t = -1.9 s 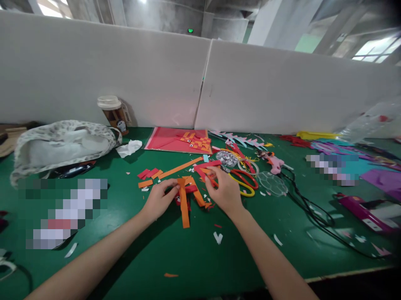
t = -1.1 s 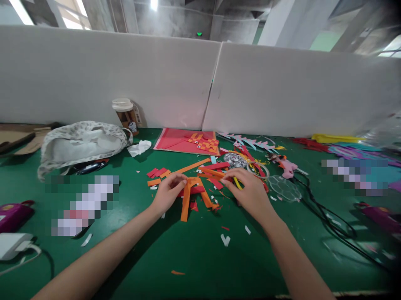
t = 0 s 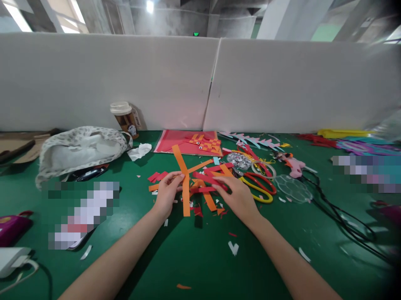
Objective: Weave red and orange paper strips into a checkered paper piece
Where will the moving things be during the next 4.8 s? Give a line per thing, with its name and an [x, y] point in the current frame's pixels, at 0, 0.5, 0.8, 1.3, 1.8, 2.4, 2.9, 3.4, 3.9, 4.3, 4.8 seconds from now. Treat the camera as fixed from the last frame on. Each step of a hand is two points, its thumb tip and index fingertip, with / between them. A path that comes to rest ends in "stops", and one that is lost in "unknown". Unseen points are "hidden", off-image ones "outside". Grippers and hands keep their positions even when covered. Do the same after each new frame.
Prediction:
folded orange paper strip: [185, 179] [196, 189] [208, 200] [203, 210] [202, 204] [203, 188] [208, 189] [208, 174] [213, 176] [214, 176] [215, 179]
folded red paper strip: [209, 179] [213, 175] [205, 175] [206, 179] [189, 191] [189, 190] [194, 181] [187, 183] [191, 184] [189, 183] [191, 179]
left hand: [184, 175]/[182, 175] [195, 183]/[194, 181] [205, 196]/[205, 188] [204, 195]/[203, 192] [202, 189]/[201, 187] [200, 187]/[200, 184] [204, 195]/[203, 187] [204, 192]/[203, 191] [205, 192]/[202, 193] [202, 188]/[197, 188] [199, 186]/[188, 183]
right hand: [215, 185]/[213, 179] [220, 177]/[222, 180] [212, 182]/[216, 184] [213, 181]/[217, 186] [211, 182]/[208, 186] [206, 189]/[206, 187] [210, 186]/[210, 184] [207, 190]/[207, 188] [207, 190]/[204, 189] [209, 185]/[209, 194] [208, 188]/[208, 195]

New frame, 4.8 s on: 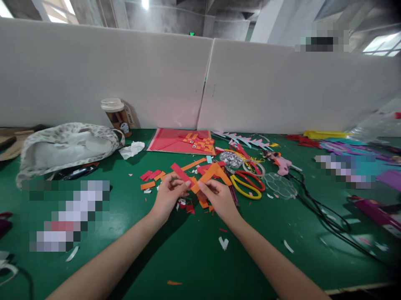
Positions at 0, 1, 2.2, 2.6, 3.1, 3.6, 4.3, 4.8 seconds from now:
folded orange paper strip: [207, 176] [217, 179] [215, 182] [213, 191] [214, 186] [213, 180] [220, 185] [217, 186]
folded red paper strip: [182, 174] [191, 170] [188, 168] [192, 170] [189, 173] [187, 174] [200, 205] [198, 206]
left hand: [191, 182]/[181, 180] [196, 188]/[190, 174] [192, 184]/[189, 185] [193, 185]/[192, 188] [194, 185]/[191, 189] [195, 186]/[192, 188] [193, 185]/[194, 185] [197, 189]/[191, 184]
right hand: [200, 184]/[200, 192] [200, 185]/[199, 184] [199, 185]/[197, 187] [198, 186]/[198, 190] [197, 189]/[199, 190] [200, 184]/[195, 186] [202, 182]/[207, 179] [204, 181]/[206, 182]

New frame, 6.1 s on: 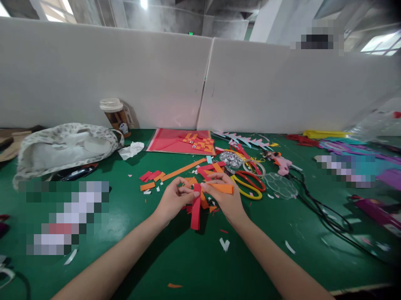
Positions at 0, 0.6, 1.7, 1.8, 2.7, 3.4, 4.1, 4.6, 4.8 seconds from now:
folded orange paper strip: [219, 189] [214, 187] [199, 175] [199, 175] [201, 175] [181, 162] [183, 164] [187, 167] [188, 167]
folded red paper strip: [196, 208] [193, 209] [186, 198] [186, 198] [188, 198] [181, 180] [182, 182] [185, 189] [185, 189]
folded orange paper strip: [204, 202] [204, 202] [204, 202] [204, 202] [204, 202] [204, 202] [204, 202] [199, 195] [201, 188]
red paper strip: [207, 168] [207, 168] [210, 182] [210, 181] [226, 163] [204, 188] [206, 188] [216, 173] [216, 173]
left hand: [201, 193]/[188, 188] [196, 189]/[187, 190] [186, 181]/[183, 182] [185, 181]/[183, 182] [186, 182]/[187, 178] [171, 177]/[171, 166] [170, 174]/[172, 168] [177, 176]/[178, 170] [178, 177]/[178, 170]
right hand: [203, 185]/[209, 178] [206, 181]/[211, 178] [212, 185]/[211, 180] [213, 185]/[211, 181] [225, 171]/[230, 170] [221, 184]/[213, 180] [212, 190]/[205, 183] [201, 200]/[201, 191] [210, 192]/[206, 184]

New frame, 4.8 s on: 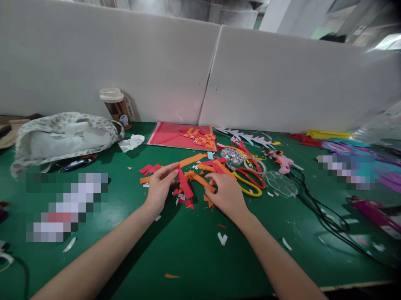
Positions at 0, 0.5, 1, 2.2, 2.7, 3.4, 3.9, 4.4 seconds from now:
folded red paper strip: [185, 183] [187, 184] [190, 177] [190, 165] [185, 173] [191, 171] [193, 174] [193, 182]
folded orange paper strip: [203, 182] [220, 164] [219, 163] [228, 155] [233, 154] [201, 170] [216, 160] [232, 157]
right hand: [210, 188]/[206, 179] [220, 171]/[224, 174] [214, 174]/[219, 180] [223, 169]/[223, 171] [227, 170]/[227, 170] [196, 187]/[194, 184] [212, 177]/[212, 179] [230, 168]/[227, 170]

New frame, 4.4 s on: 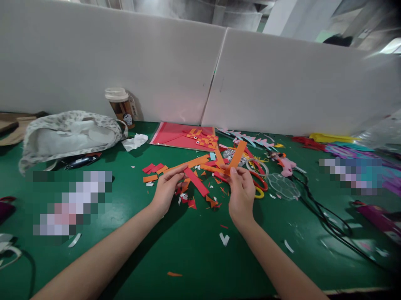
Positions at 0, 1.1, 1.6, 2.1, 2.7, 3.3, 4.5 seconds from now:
folded orange paper strip: [197, 162] [199, 168] [195, 161] [190, 153] [193, 152] [201, 151] [202, 159]
folded red paper strip: [196, 182] [190, 174] [193, 171] [195, 165] [202, 167] [208, 168] [202, 182]
folded orange paper strip: [236, 158] [228, 161] [202, 169] [201, 172] [197, 178] [219, 169] [217, 175]
left hand: [185, 172]/[186, 167] [187, 172]/[188, 170] [188, 171]/[190, 165] [185, 171]/[188, 161] [183, 170]/[190, 161] [199, 189]/[199, 167] [198, 183]/[192, 166]
right hand: [234, 169]/[231, 170] [224, 173]/[223, 173] [199, 187]/[199, 186] [198, 188]/[196, 187] [198, 189]/[195, 188] [211, 178]/[220, 168] [207, 181]/[212, 167]

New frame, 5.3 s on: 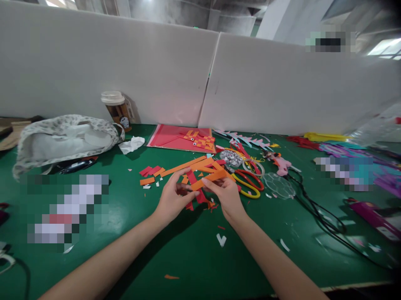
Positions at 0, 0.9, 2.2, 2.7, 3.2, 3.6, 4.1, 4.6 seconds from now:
folded orange paper strip: [200, 165] [203, 171] [200, 170] [197, 171] [196, 171] [196, 171] [194, 173] [192, 174]
folded orange paper strip: [210, 178] [209, 176] [204, 170] [203, 174] [204, 174] [204, 175] [201, 174] [200, 174]
left hand: [198, 192]/[189, 170] [199, 198]/[198, 176] [197, 188]/[192, 181] [195, 184]/[193, 188] [197, 186]/[191, 186] [199, 189]/[192, 188] [200, 193]/[194, 188] [200, 196]/[193, 185]

